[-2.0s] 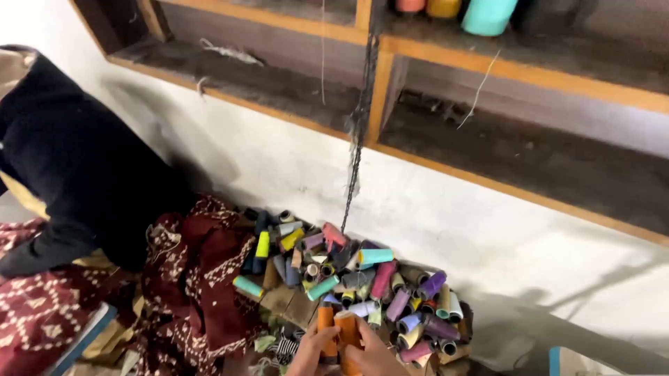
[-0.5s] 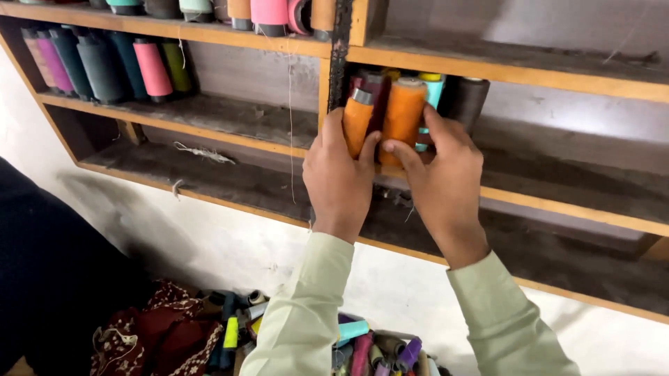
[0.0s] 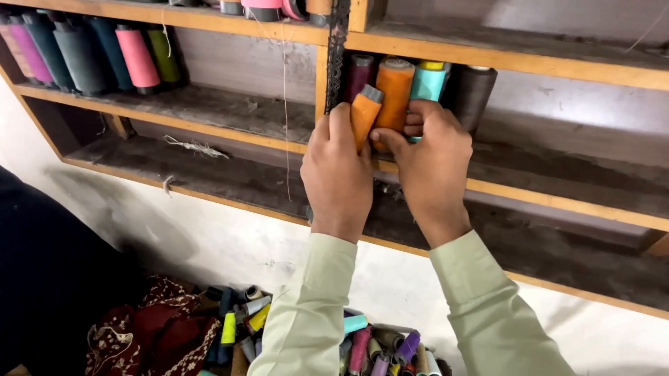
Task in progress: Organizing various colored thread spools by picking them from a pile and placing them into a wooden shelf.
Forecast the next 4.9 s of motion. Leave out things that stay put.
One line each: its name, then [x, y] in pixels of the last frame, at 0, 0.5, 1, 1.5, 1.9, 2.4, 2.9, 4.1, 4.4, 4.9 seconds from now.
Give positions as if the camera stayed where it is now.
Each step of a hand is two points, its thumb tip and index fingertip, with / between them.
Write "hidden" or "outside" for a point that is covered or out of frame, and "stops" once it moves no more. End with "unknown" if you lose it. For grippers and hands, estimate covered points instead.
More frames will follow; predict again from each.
slim orange thread spool: [363, 117] [375, 138] [434, 112] [416, 110] stops
turquoise spool with yellow core: outside outside outside outside outside outside [197, 371] outside outside outside
left hand: [365, 143]/[345, 111] [372, 155]/[354, 124] [421, 165]/[393, 134] [390, 193]/[392, 176] outside outside outside outside/[256, 372] outside outside
right hand: [375, 130]/[414, 106] [405, 140]/[421, 129] [414, 120]/[440, 109] [417, 147]/[451, 127] outside outside outside outside/[276, 369] outside outside/[336, 371]

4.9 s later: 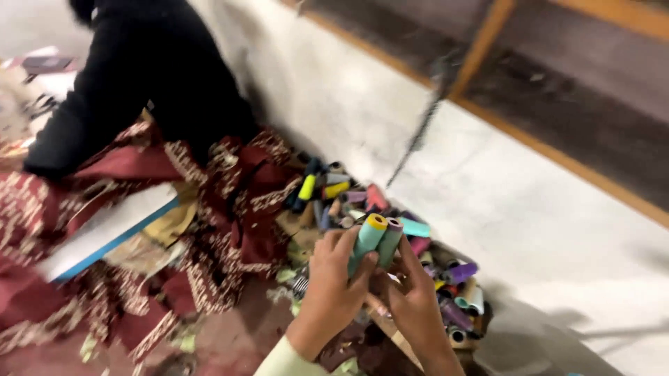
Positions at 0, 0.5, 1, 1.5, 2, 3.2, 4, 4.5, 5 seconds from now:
turquoise spool with yellow core: [367, 242] outside outside outside outside outside stops
sage green spool with purple core: [389, 243] [659, 161] outside outside outside outside outside stops
left hand: [372, 255]/[368, 229] [657, 188]/[614, 110] outside outside outside outside [592, 83]/[617, 58] [351, 332]/[355, 332] [308, 271]/[308, 268]
right hand: [375, 271]/[393, 227] [625, 199]/[664, 135] outside outside outside outside outside [353, 336]/[351, 337] [339, 277]/[345, 276]

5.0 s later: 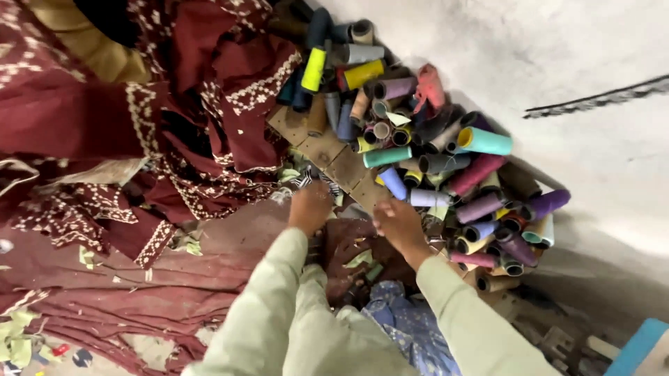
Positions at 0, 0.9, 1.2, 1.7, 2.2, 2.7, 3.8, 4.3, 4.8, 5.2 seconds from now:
slate blue thread spool: [346, 120] [338, 131] [332, 133] [340, 149] [328, 216] outside hidden hidden hidden hidden
emerald green thread spool: [387, 157] [372, 149] [373, 149] [357, 158] [350, 228] outside hidden hidden hidden hidden
left hand: [327, 199]/[327, 192] [340, 146]/[331, 147] [342, 151]/[335, 147] [376, 168]/[360, 163] [371, 247]/[349, 225] outside/[372, 351] unknown
right hand: [373, 211]/[378, 204] [354, 153]/[349, 169] [355, 159]/[352, 170] [344, 179]/[363, 172] [357, 250]/[365, 229] outside/[383, 375] unknown

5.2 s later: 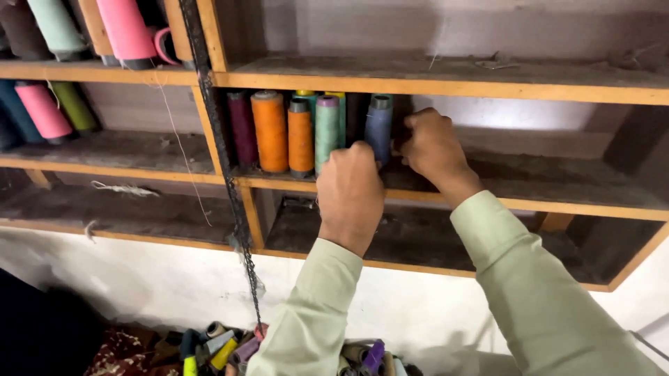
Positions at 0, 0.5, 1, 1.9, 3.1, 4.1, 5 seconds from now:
emerald green thread spool: [385, 120] [381, 99] stops
left hand: [372, 174]/[364, 176] [371, 166]/[364, 173] [364, 165]/[365, 173] outside outside outside outside
right hand: [400, 158]/[399, 142] [400, 151]/[393, 136] [385, 148]/[392, 139] outside outside outside outside

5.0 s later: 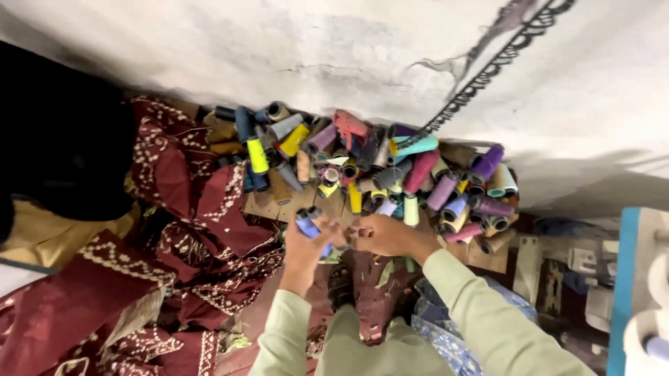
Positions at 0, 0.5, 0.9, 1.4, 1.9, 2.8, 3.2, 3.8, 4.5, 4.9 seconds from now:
periwinkle blue thread spool: [311, 232] [322, 241] [330, 246] [334, 254] [318, 274] outside hidden hidden hidden hidden
tan thread spool: [329, 227] [338, 237] [346, 240] [353, 244] [344, 254] outside hidden hidden hidden hidden
left hand: [342, 226]/[321, 216] [351, 239]/[331, 230] [359, 247]/[338, 233] [365, 252]/[346, 244] [362, 259]/[337, 241] outside unknown
right hand: [347, 247]/[345, 236] [363, 227]/[386, 239] [370, 220]/[391, 233] [406, 211]/[417, 227] [478, 205]/[470, 225] outside unknown

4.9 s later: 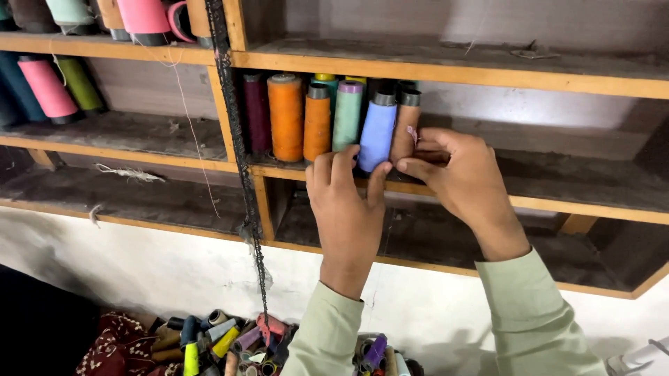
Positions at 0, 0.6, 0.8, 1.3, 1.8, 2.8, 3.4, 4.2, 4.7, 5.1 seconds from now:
periwinkle blue thread spool: [377, 132] [379, 125] [379, 121] [386, 119] [394, 116] hidden hidden hidden hidden hidden
tan thread spool: [405, 128] [409, 135] [405, 135] [378, 131] [375, 134] hidden hidden hidden hidden hidden
left hand: [388, 164]/[358, 150] [370, 163]/[367, 162] [371, 165]/[366, 162] [359, 180]/[360, 169] [352, 184]/[354, 179] outside outside outside outside outside
right hand: [395, 165]/[407, 138] [395, 171]/[414, 149] [391, 171]/[409, 146] [366, 164]/[386, 148] [368, 173]/[403, 150] outside outside outside outside outside

